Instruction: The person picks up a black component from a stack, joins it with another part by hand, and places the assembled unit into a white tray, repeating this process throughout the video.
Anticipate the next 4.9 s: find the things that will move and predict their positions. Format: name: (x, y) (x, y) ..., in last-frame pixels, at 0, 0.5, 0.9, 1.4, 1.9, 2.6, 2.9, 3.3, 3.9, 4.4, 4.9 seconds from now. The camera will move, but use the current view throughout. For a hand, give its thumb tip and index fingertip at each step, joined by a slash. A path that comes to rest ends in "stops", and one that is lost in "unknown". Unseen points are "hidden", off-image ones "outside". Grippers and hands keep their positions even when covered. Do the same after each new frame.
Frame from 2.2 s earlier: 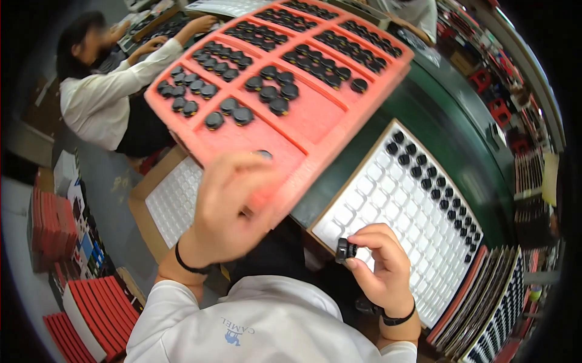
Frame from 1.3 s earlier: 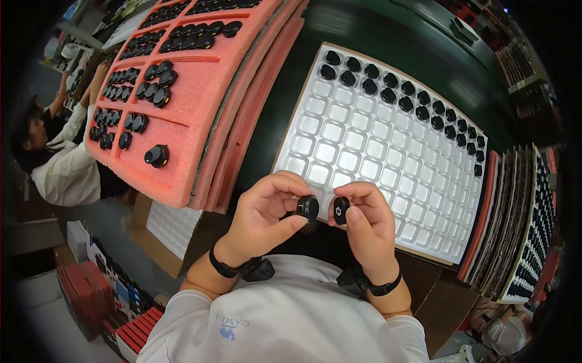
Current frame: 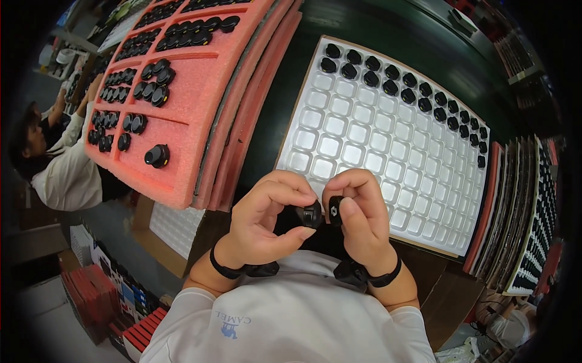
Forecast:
round black body: (310, 215) (305, 199) (324, 98) (329, 83) (323, 81) stops
black oval clip with logo: (336, 211) (317, 198) (326, 94) (330, 79) (323, 79) stops
round black body: (158, 156) (158, 156) (158, 156) (158, 156) (168, 156) (310, 215) (308, 218) (308, 207) (312, 218) (309, 217) (301, 208)
black oval clip with logo: (152, 156) (152, 156) (152, 156) (152, 156) (165, 159) (319, 211) (327, 211) (348, 207) (337, 216) (321, 208) (313, 207)
left hand: (311, 233)/(309, 200) (303, 217)/(302, 181) (303, 207)/(301, 184) (165, 197)/(143, 184) (177, 176)/(160, 155) (314, 237)/(311, 197) (314, 231)/(313, 195) (309, 225)/(307, 190) (314, 234)/(312, 203) (309, 232)/(306, 201) (305, 230)/(300, 191)
right hand: (330, 213)/(330, 184) (318, 210)/(318, 189) (329, 103)/(333, 90) (329, 84)/(337, 75) (299, 113)/(293, 94) (321, 227)/(324, 199) (331, 217)/(329, 195) (356, 203)/(341, 186) (340, 211)/(327, 193) (333, 211)/(321, 187) (314, 221)/(317, 194)

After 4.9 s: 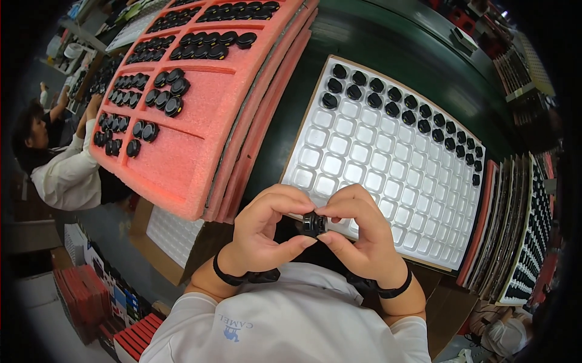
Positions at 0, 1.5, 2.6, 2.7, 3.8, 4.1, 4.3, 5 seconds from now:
round black body: (310, 224) (349, 111) stops
black oval clip with logo: (321, 223) (349, 109) stops
left hand: (311, 244)/(308, 208) (312, 257)/(324, 234) unknown
right hand: (320, 236)/(324, 211) (361, 179)/(369, 143) (350, 184)/(361, 148) stops

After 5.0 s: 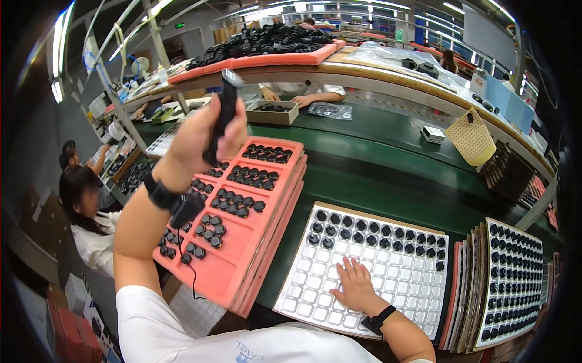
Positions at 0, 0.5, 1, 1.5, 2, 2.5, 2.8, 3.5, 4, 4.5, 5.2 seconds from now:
stack of black clips: (223, 116) (227, 291) (269, 319) (261, 321) (246, 315) (228, 286) (231, 275) (223, 276) (225, 270) stops
round black body: (186, 259) (186, 259) (186, 259) (186, 259) (186, 259) (186, 259) (186, 259) (186, 259) (186, 259) (186, 257) (260, 333)
black oval clip with logo: hidden hidden hidden (276, 318) (256, 307) (262, 284) (279, 293) (278, 309) (255, 317) (260, 317) (295, 323)
left hand: (211, 94)/(242, 112) (219, 292)/(246, 299) (278, 330)/(276, 312) (270, 328)/(263, 311) (252, 321)/(244, 305) (232, 293)/(229, 278) (227, 282)/(231, 267) (213, 282)/(211, 264) (212, 266)/(211, 255) (184, 262)/(180, 254) (258, 339)/(253, 319)
right hand: (332, 292)/(340, 266) (348, 288)/(350, 263) (287, 321)/(277, 305) (282, 320)/(264, 313) (260, 317)/(249, 303) (263, 294)/(256, 278) (278, 303)/(274, 288) (278, 316)/(275, 303) (254, 322)/(249, 310) (259, 323)/(257, 311) (291, 329)/(293, 316)

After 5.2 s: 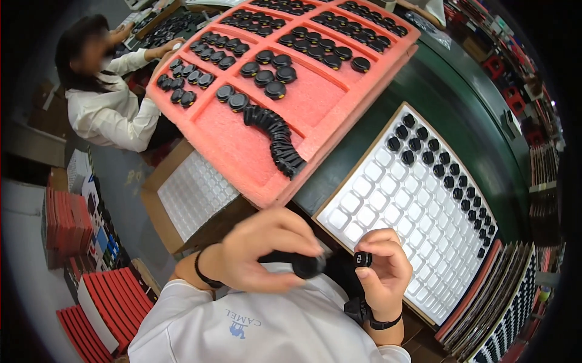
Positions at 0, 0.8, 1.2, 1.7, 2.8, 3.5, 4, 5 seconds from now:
round black body: (308, 265) (351, 253) (353, 245) (357, 236) hidden (360, 246) (360, 236) (419, 166)
black oval clip with logo: (363, 260) (357, 254) (368, 253) (379, 245) (369, 247) (382, 254) (366, 238) (421, 165)
left hand: (300, 274)/(310, 241) (346, 270)/(357, 237) (347, 260)/(360, 231) (353, 238)/(360, 223) unknown
right hand: (355, 268)/(361, 248) (354, 263)/(368, 244) (366, 263)/(370, 240) (396, 245)/(380, 231) (380, 250)/(381, 233) (383, 260)/(389, 236) (365, 249)/(378, 232) (420, 169)/(428, 159)

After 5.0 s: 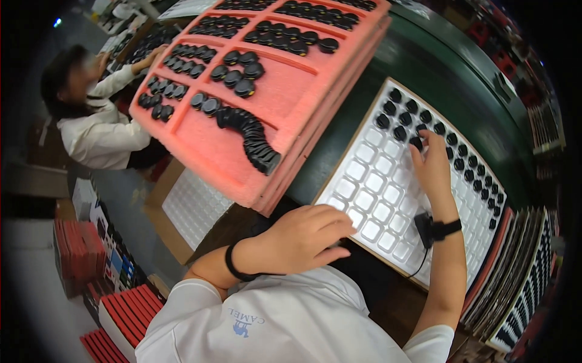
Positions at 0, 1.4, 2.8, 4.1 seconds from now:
round black body: (198, 101) (209, 195) (377, 237) (380, 232)
black oval clip with logo: hidden (296, 177) (398, 237) (395, 234)
left hand: (339, 251)/(349, 229) (233, 207)/(209, 188) (360, 255)/(368, 224) (356, 249)/(366, 214)
right hand: (416, 146)/(423, 135) (305, 191)/(299, 162) (377, 236)/(384, 216) (367, 245)/(377, 225)

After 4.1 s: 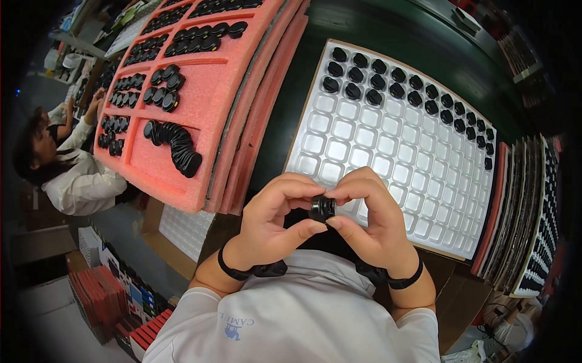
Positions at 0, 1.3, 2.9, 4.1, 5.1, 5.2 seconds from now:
round black body: (318, 208) (393, 106) stops
black oval clip with logo: (330, 207) (393, 104) stops
round black body: (150, 130) (150, 130) (278, 209) (317, 213) (314, 210) (312, 213)
black oval clip with logo: hidden hidden (333, 191) (329, 205) (324, 204) (330, 207)
left hand: (320, 229)/(319, 188) (325, 220)/(322, 200) (285, 226)/(290, 193) (321, 232)/(316, 193) (317, 227)/(312, 190) (316, 230)/(312, 192)
right hand: (329, 222)/(333, 198) (257, 182)/(240, 162) (350, 178)/(317, 174) (329, 209)/(327, 189) (331, 213)/(323, 190) (336, 207)/(325, 190)

